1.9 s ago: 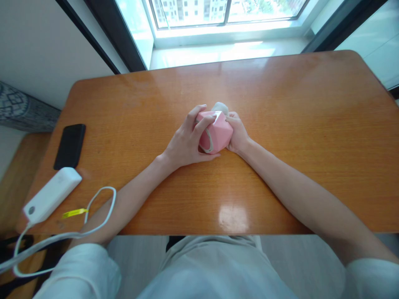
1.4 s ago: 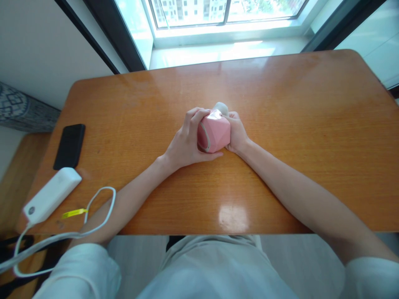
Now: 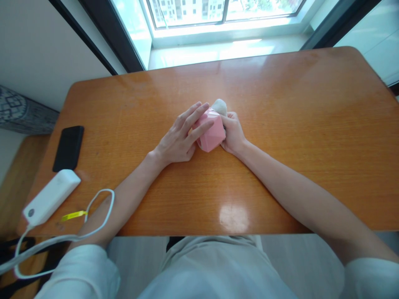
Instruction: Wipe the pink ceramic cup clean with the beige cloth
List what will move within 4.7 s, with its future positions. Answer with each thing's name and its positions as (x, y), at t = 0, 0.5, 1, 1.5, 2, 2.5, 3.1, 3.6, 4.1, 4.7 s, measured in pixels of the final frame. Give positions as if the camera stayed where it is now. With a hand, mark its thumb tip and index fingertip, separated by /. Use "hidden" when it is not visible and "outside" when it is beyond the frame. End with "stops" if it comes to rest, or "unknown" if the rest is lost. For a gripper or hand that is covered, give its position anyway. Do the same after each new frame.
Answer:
left hand: (202, 143)/(214, 124) (208, 152)/(207, 126) (209, 148)/(213, 123) (207, 144)/(219, 121) (210, 145)/(220, 119) (206, 141)/(219, 116) (205, 143)/(215, 115) (213, 148)/(210, 109) (217, 152)/(206, 105) (215, 144)/(199, 118)
right hand: (206, 107)/(218, 126) (209, 107)/(220, 123) (214, 106)/(220, 119) (216, 105)/(215, 115) (219, 104)/(214, 114) (219, 103)/(216, 116) (216, 105)/(218, 119) (214, 106)/(219, 119) (212, 109)/(221, 122) (211, 105)/(219, 124)

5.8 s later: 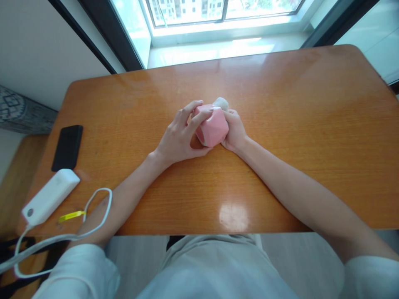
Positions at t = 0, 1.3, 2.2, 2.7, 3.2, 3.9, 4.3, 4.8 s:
pink faceted ceramic cup: (211, 126) (211, 126) (209, 127) (209, 126) (210, 127) (208, 127) (206, 131) (206, 132)
left hand: (212, 147)/(212, 112) (211, 151)/(216, 119) (215, 132)/(202, 110) (215, 155)/(210, 107) (213, 154)/(210, 112) (213, 132)/(201, 113) (192, 110)/(200, 119) (207, 157)/(210, 127)
right hand: (211, 104)/(218, 120) (209, 106)/(218, 121) (209, 105)/(219, 124) (208, 104)/(218, 124) (210, 104)/(218, 123) (207, 106)/(218, 126) (202, 115)/(215, 130) (202, 110)/(216, 128)

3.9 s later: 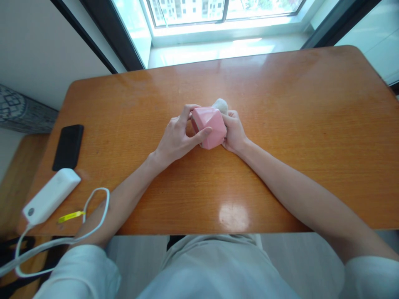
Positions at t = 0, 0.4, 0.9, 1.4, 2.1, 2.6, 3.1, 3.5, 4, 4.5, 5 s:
pink faceted ceramic cup: (209, 127) (207, 131) (207, 132) (208, 131) (207, 133) (207, 131) (204, 133) (205, 133) (202, 136) (193, 142) (170, 126)
beige cloth: (221, 106) (218, 109) (218, 109) (218, 109) (218, 109) (218, 110) (216, 112) (217, 109) (220, 119) (210, 148) (202, 116)
left hand: (214, 132)/(202, 113) (194, 110)/(201, 119) (208, 157)/(211, 127) (216, 157)/(207, 113) (209, 166)/(218, 130) (215, 153)/(211, 113) (198, 118)/(202, 115) (208, 157)/(212, 133) (207, 148)/(205, 117) (196, 112)/(204, 133) (166, 91)/(186, 108)
right hand: (208, 106)/(219, 126) (204, 115)/(216, 130) (203, 110)/(217, 128) (206, 111)/(219, 130) (205, 113)/(217, 131) (205, 113)/(217, 132) (201, 117)/(218, 135) (204, 112)/(217, 132) (203, 127)/(222, 144) (205, 155)/(207, 158) (205, 119)/(205, 132)

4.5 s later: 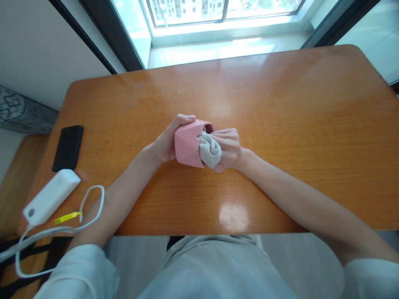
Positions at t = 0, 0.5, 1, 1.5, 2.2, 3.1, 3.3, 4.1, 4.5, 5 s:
pink faceted ceramic cup: (192, 143) (169, 127) (184, 118) (196, 129) (204, 125) hidden hidden hidden (189, 133) hidden
beige cloth: (209, 149) (201, 117) (222, 96) (205, 97) (211, 99) (190, 116) (193, 115) (195, 121) (199, 120) (198, 120)
left hand: (195, 113)/(204, 134) (165, 92)/(185, 108) (169, 99)/(185, 103) (207, 141)/(195, 105) (207, 142)/(203, 106) unknown
right hand: (205, 156)/(206, 159) (204, 120)/(205, 132) (218, 103)/(211, 100) (197, 117)/(197, 116) (216, 114)/(209, 94) (192, 138)/(174, 116) (197, 130)/(191, 102) (195, 138)/(192, 105) (201, 132)/(191, 107) (198, 135)/(181, 114)

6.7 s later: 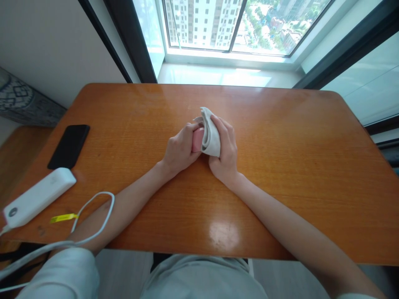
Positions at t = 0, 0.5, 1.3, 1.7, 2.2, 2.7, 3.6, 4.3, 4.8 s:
beige cloth: (211, 133) (209, 135) (210, 130) (215, 130) (214, 137) (212, 129) (204, 137) (216, 123) (204, 133)
left hand: (205, 142)/(200, 130) (201, 140)/(197, 135) (206, 142)/(199, 132) (206, 145)/(199, 129) (206, 148)/(204, 133) (210, 146)/(204, 119) (200, 141)/(198, 134) (203, 142)/(196, 126) (203, 142)/(194, 134)
right hand: (211, 146)/(208, 120) (204, 151)/(189, 130) (208, 144)/(206, 120) (212, 140)/(212, 120) (207, 145)/(195, 134) (209, 139)/(209, 121) (200, 151)/(187, 133) (213, 140)/(215, 114) (205, 148)/(203, 121)

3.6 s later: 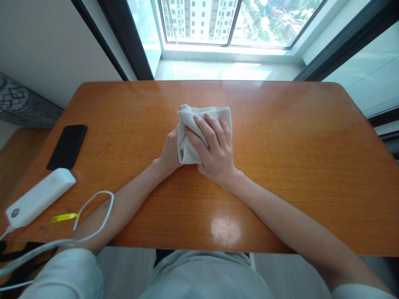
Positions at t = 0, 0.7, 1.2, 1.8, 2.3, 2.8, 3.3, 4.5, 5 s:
beige cloth: (202, 133) (213, 119) (202, 129) (198, 131) (214, 121) (195, 135) (198, 130) (230, 117) (240, 109)
left hand: (199, 137)/(196, 131) (202, 139)/(193, 123) (201, 139)/(192, 131) (199, 137)/(193, 132) (203, 140)/(193, 124) (196, 138)/(193, 129) (200, 140)/(194, 135) (203, 139)/(192, 123) (203, 140)/(193, 123)
right hand: (199, 148)/(184, 130) (211, 136)/(212, 109) (203, 145)/(200, 117) (201, 147)/(192, 122) (210, 135)/(214, 110) (194, 155)/(175, 136) (200, 145)/(193, 120) (233, 120)/(218, 110) (241, 103)/(229, 101)

